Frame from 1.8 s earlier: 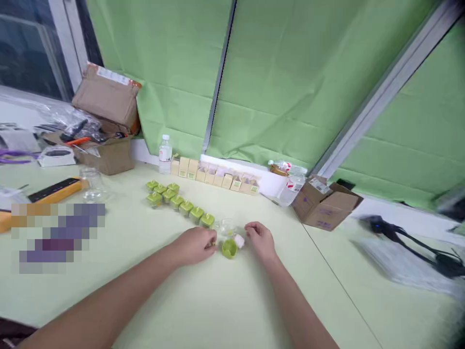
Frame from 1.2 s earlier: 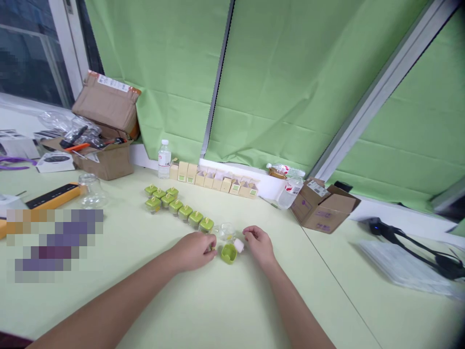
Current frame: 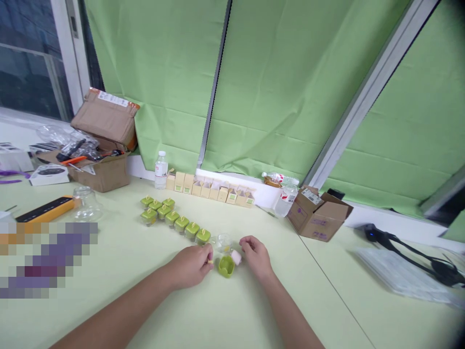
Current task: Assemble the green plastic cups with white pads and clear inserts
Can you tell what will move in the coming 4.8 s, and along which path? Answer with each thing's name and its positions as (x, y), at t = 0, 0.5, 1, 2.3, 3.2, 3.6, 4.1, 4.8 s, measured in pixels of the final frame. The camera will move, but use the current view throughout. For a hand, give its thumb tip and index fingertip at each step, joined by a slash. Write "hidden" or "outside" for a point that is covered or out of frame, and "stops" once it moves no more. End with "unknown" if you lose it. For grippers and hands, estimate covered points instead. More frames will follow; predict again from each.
green plastic cap: (226, 267) (226, 267) (226, 267) (224, 264) (230, 269) (224, 261) (221, 256) (219, 258)
left hand: (211, 263)/(207, 264) (212, 262)/(207, 262) (211, 262)/(210, 261) (229, 275)/(224, 254) (230, 279)/(229, 258) (221, 272)/(224, 261) (220, 262)/(225, 251) (219, 261)/(223, 257)
right hand: (244, 242)/(240, 245) (241, 240)/(238, 246) (242, 241)/(239, 246) (234, 243)/(236, 242) (229, 246)/(229, 248) (229, 249)/(229, 248) (226, 253)/(223, 255) (226, 260)/(218, 264)

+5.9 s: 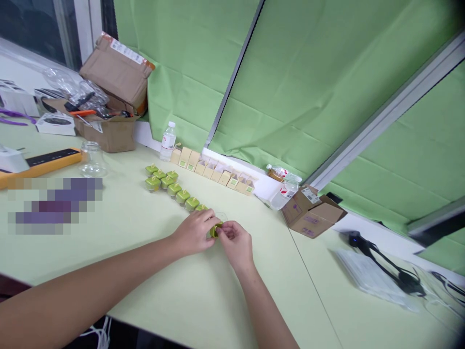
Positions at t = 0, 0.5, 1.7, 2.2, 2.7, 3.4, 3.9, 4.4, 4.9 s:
green plastic cap: (216, 231) (222, 227) (213, 234) (208, 224) (209, 226) (208, 229) (206, 231) stops
white pad: hidden hidden hidden (228, 233) (220, 224) (213, 227) (210, 231) stops
left hand: (214, 233)/(220, 227) (220, 236)/(226, 222) (217, 242)/(228, 225) (216, 228)/(218, 220) (213, 231)/(219, 214) (211, 231)/(220, 215) (212, 237)/(221, 220) (212, 242)/(221, 228) (211, 241)/(220, 226)
right hand: (219, 229)/(221, 228) (222, 226)/(223, 228) (212, 231)/(213, 231) (227, 237)/(227, 234) (221, 227)/(219, 221) (212, 230)/(211, 220) (210, 234)/(210, 227) (210, 237)/(209, 234) (209, 237)/(209, 229)

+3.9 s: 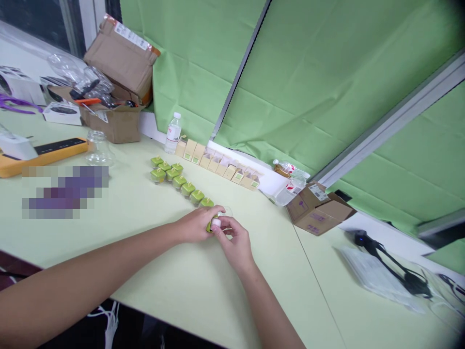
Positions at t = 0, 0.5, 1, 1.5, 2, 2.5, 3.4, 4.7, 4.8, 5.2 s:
green plastic cap: (211, 224) (211, 225) (210, 225) (212, 224) (214, 219) (220, 223) (237, 213) (225, 223) stops
white pad: (216, 224) (215, 226) (214, 225) (217, 223) (218, 219) (220, 222) (233, 216) hidden hidden hidden
clear plastic cup: (227, 211) (227, 211) (227, 211) hidden hidden hidden (224, 219) (223, 229) stops
left hand: (217, 230)/(226, 214) (217, 235)/(226, 222) (216, 235)/(226, 220) (219, 232)/(226, 218) (223, 227)/(228, 215) (232, 234)/(234, 213) (226, 227)/(228, 206) (177, 176)/(165, 156) (168, 179)/(154, 160) (162, 178)/(152, 162)
right hand: (216, 227)/(215, 220) (215, 230)/(215, 227) (215, 230)/(215, 222) (217, 228)/(214, 219) (219, 222)/(227, 215) (222, 220)/(210, 219) (245, 209)/(240, 212) (230, 219)/(227, 221) stops

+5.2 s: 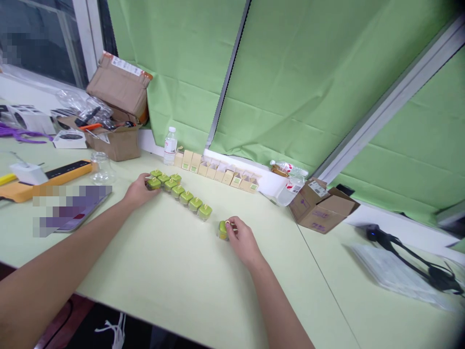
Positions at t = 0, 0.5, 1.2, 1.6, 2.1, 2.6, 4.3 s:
green plastic cap: (224, 228) (223, 227) (223, 226) (225, 225) (226, 229) (175, 212) (150, 168)
clear plastic cup: (222, 235) (222, 234) (221, 232) (223, 232) (223, 235) (177, 218) (150, 173)
left hand: (161, 190)/(151, 176) (180, 178)/(175, 169) (179, 178)/(175, 172) (224, 207)/(224, 200) (227, 225)/(227, 230) (178, 203)/(174, 210) (250, 292)/(257, 274)
right hand: (228, 224)/(226, 227) (227, 223)/(226, 227) (228, 222)/(226, 226) (239, 214)/(232, 219) (246, 213)/(239, 220) (243, 214)/(236, 222) (219, 232)/(218, 229)

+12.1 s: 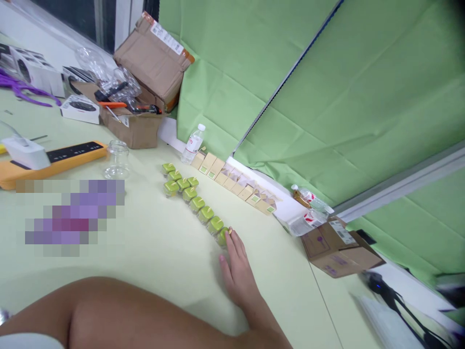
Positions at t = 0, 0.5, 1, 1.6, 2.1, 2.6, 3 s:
green plastic cap with white pad: (225, 236) (231, 243) (237, 244) (243, 257) (254, 254) (264, 267) (263, 267)
clear plastic cup: (222, 241) (227, 250) (234, 251) (239, 263) (239, 265) (237, 263) (246, 265)
right hand: (224, 257)/(226, 233) (229, 264)/(233, 240) (235, 260)/(237, 239) (251, 252)/(246, 250) (266, 251)/(259, 248) (270, 252)/(263, 254) (270, 256)/(262, 258)

